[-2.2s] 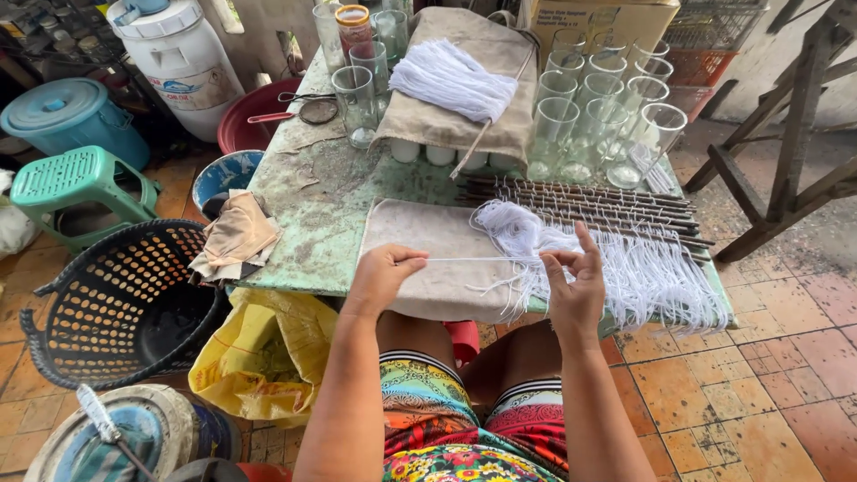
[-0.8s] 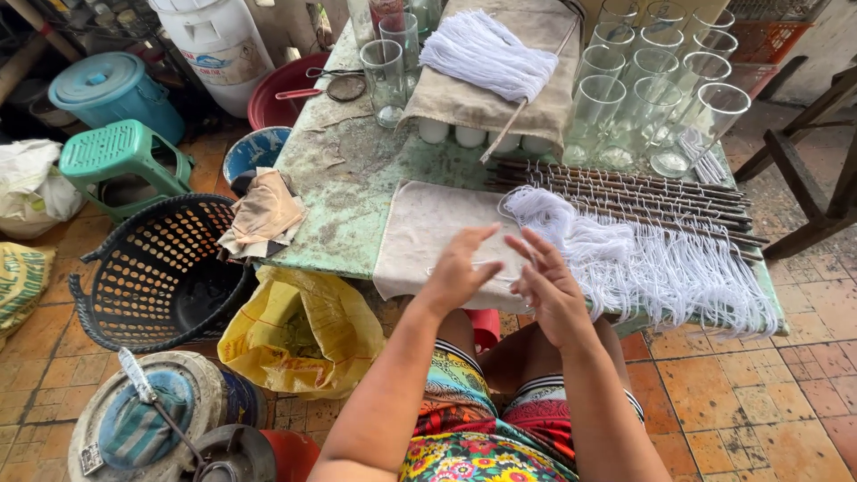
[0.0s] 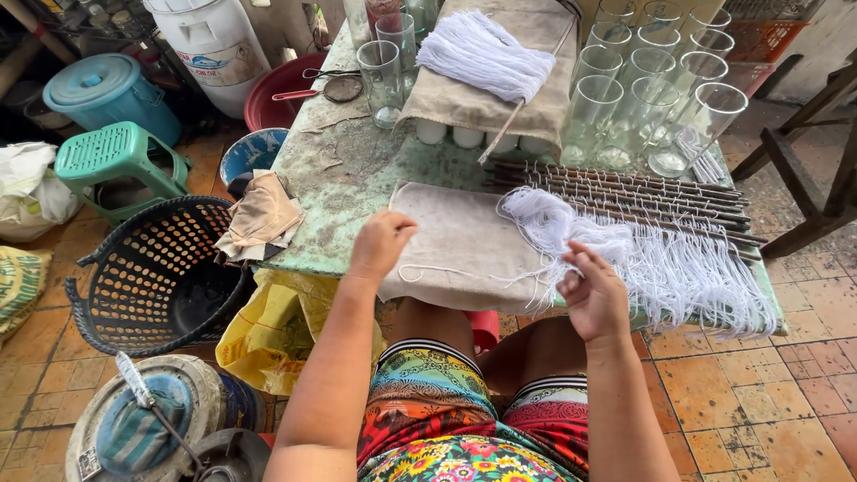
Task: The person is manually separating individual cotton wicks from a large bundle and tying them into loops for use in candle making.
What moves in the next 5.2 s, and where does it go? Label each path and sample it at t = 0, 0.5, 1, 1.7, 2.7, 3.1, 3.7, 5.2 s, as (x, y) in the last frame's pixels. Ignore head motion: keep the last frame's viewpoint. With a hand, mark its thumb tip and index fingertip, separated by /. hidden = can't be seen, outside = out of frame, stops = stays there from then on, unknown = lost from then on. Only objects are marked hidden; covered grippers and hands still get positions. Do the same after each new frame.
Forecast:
white cotton wick: (482, 276) (503, 259) (523, 271) (500, 268) (490, 244) (508, 229) (535, 274) (523, 287)
left hand: (417, 232)/(417, 230) (454, 245)/(450, 250) (499, 260)/(503, 272) (451, 270)/(449, 267) (430, 227)/(426, 225) (424, 217)/(420, 216) (532, 279)/(534, 269) (529, 275)/(530, 276)
right hand: (581, 257)/(573, 244) (571, 270)/(558, 251) (573, 257)/(579, 242) (588, 260)/(595, 254) (553, 263)/(560, 251) (630, 252)/(655, 246) (535, 277)/(560, 257) (532, 273)/(534, 268)

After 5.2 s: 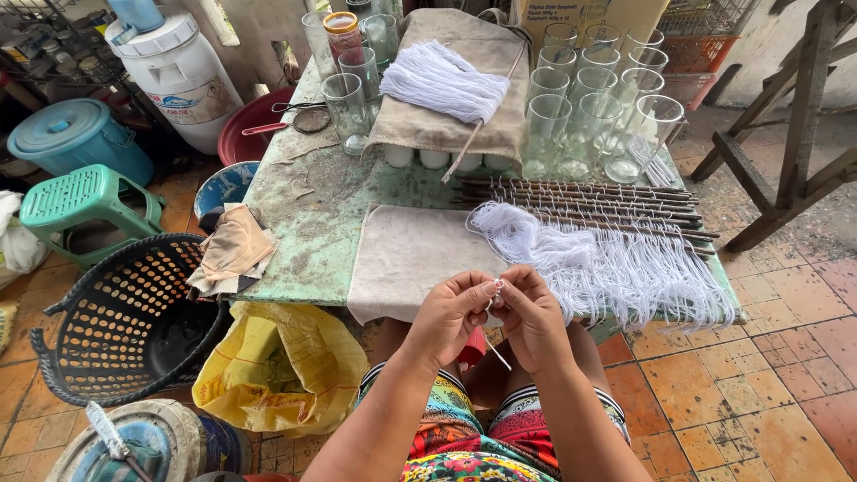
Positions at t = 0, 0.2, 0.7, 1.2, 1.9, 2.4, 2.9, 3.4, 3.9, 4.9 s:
white cotton wick: (493, 297) (497, 284) (514, 283) (488, 299) (548, 245) (519, 261) (502, 261) hidden hidden (560, 279)
white cotton wick: hidden hidden hidden hidden (477, 214) (329, 209) (450, 238) (473, 256) (489, 230) (460, 259)
left hand: (496, 285)/(498, 286) (494, 284)/(496, 285) (498, 283)/(498, 282) (500, 278)/(504, 273) (474, 223)/(466, 220) (263, 193)/(271, 196) (469, 246)/(469, 247) (472, 250)/(470, 249) (323, 187)/(323, 185) (400, 262)/(397, 265)
right hand: (502, 283)/(503, 278) (501, 288)/(503, 283) (541, 270)/(534, 287) (478, 339)/(479, 333) (557, 225)/(550, 210) (543, 229)/(535, 214) (473, 264)/(470, 251) (489, 257)/(487, 258) (656, 237)/(656, 242) (579, 253)/(573, 254)

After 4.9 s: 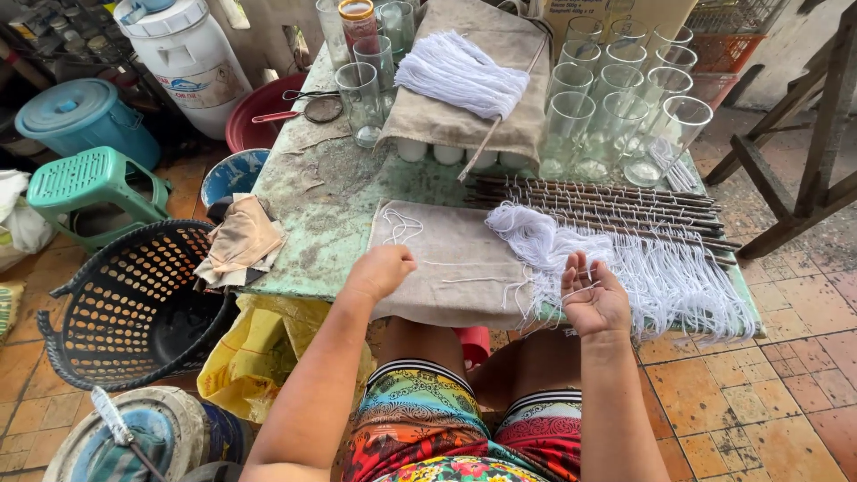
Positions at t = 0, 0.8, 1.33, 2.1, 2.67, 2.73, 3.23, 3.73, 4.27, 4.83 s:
white cotton wick: (578, 291) (570, 293) hidden hidden (547, 276) (552, 273) (560, 278) hidden hidden hidden
white cotton wick: (475, 265) (497, 276) (516, 269) (509, 295) (508, 274) (511, 274) (514, 281) (499, 309) (646, 272) (503, 286)
white cotton wick: (399, 226) (399, 226) (399, 226) (399, 226) (399, 226) (399, 226) (399, 226) (399, 226) (396, 239) (436, 269)
left hand: (414, 266)/(411, 268) (447, 285)/(441, 284) (440, 263)/(435, 262) (524, 298)/(523, 287) (501, 271)/(501, 267) (503, 276)/(504, 273) (509, 278)/(507, 275) (516, 286)/(516, 274) (391, 284)/(378, 291) (398, 258)/(394, 259)
right hand: (599, 264)/(594, 265) (590, 263)/(587, 261) (610, 257)/(611, 261) (507, 285)/(487, 281) (514, 273)/(513, 275) (516, 272)/(513, 274) (529, 270)/(522, 276) (495, 336)/(496, 327) (617, 256)/(656, 229) (477, 301)/(474, 296)

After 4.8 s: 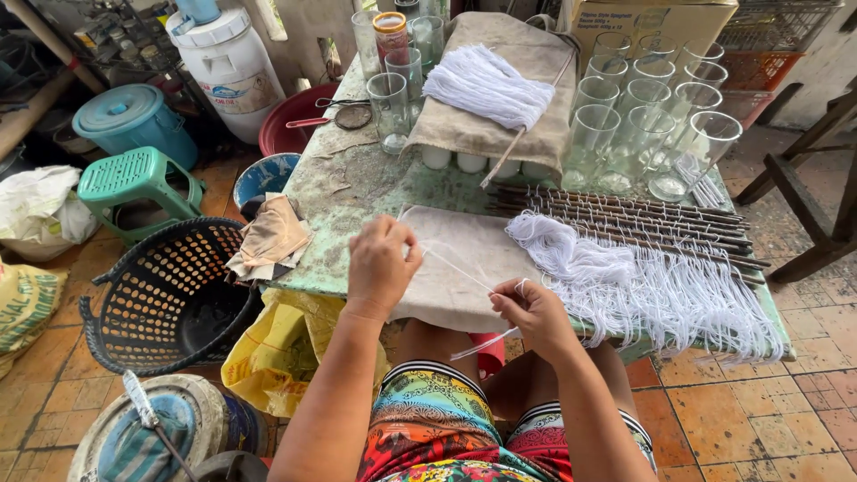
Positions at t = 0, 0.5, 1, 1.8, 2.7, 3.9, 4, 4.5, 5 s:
white cotton wick: (521, 287) hidden hidden (613, 273) hidden (566, 275) (568, 278) (581, 282) hidden
white cotton wick: (455, 265) (502, 274) (495, 286) (491, 281) (504, 283) (531, 268) (532, 271) (537, 279) (540, 288)
left hand: (420, 254)/(416, 255) (468, 270)/(462, 286) (475, 272)/(474, 269) (425, 279)/(420, 278) (469, 262)/(462, 254) (521, 265)/(520, 260) (525, 268)/(523, 267) (536, 271)/(535, 272) (540, 270)/(541, 268)
right hand: (494, 300)/(491, 295) (545, 275)/(541, 281) (558, 280)/(558, 286) (593, 269)/(589, 255) (549, 275)/(566, 249) (534, 274)/(531, 273) (537, 274)/(536, 272) (540, 277)/(541, 272) (561, 288)/(543, 307)

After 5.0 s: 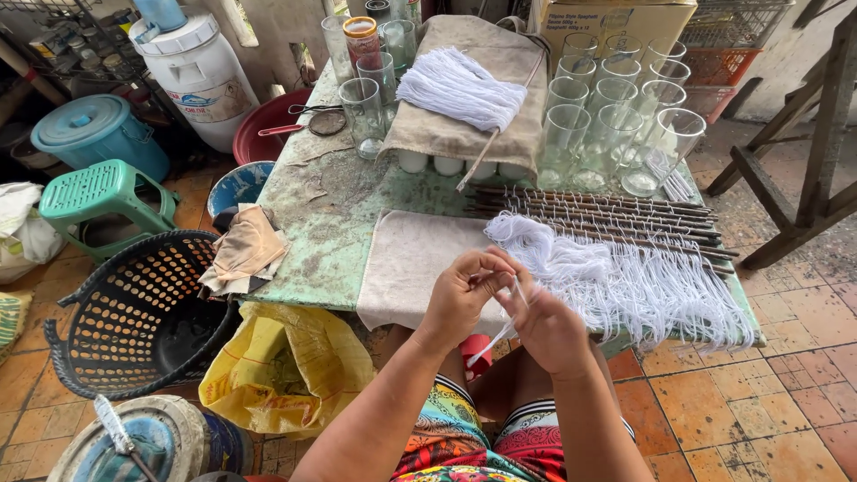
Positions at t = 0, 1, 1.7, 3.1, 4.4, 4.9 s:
white cotton wick: (514, 297) (538, 252) (559, 251) hidden hidden hidden
white cotton wick: hidden (509, 237) (347, 280) (462, 292) (486, 251) (494, 266)
left hand: (516, 277)/(517, 274) (505, 245)/(504, 243) (176, 172)/(174, 180) (391, 272)/(388, 270) (404, 249)/(398, 250) (497, 265)/(499, 259)
right hand: (537, 294)/(521, 314) (507, 268)/(521, 225) (515, 264)/(536, 228) (550, 290)/(544, 292) (591, 264)/(592, 264) (493, 269)/(495, 265)

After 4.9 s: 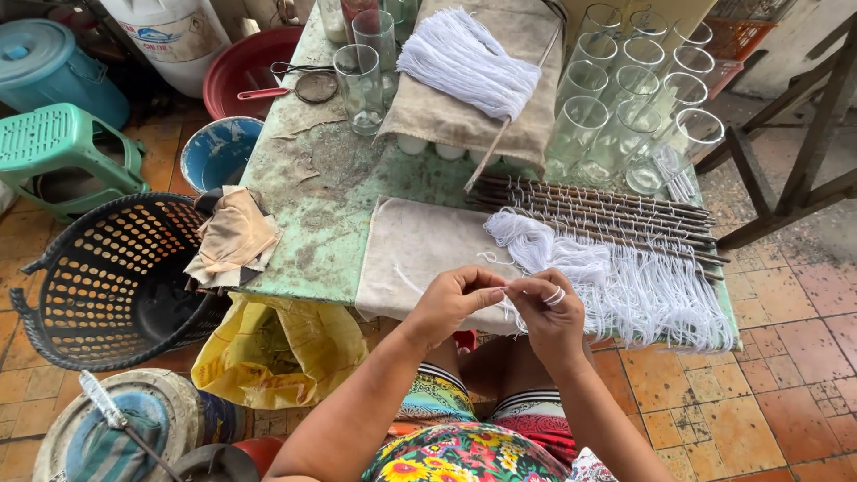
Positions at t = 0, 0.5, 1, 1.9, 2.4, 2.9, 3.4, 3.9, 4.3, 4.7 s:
white cotton wick: (506, 289) (499, 286) (514, 285) (531, 315) (613, 260) (561, 272) (551, 299) hidden hidden hidden
white cotton wick: hidden hidden hidden hidden (506, 266) (388, 218) (489, 268) (503, 279) (475, 281) (469, 282)
left hand: (510, 292)/(511, 282) (508, 285)/(507, 279) (510, 284)/(509, 279) (536, 287)/(538, 278) (500, 268)/(497, 266) (271, 217)/(274, 222) (456, 253)/(456, 250) (474, 277)/(473, 284) (408, 249)/(405, 242) (404, 259)/(404, 253)
right hand: (503, 291)/(507, 288) (503, 291)/(502, 291) (516, 281)/(518, 277) (517, 339)/(512, 320) (597, 256)/(603, 227) (531, 270)/(530, 250) (520, 307)/(513, 306) (547, 285)/(539, 288) (569, 293)/(562, 294) (569, 293)/(562, 292)

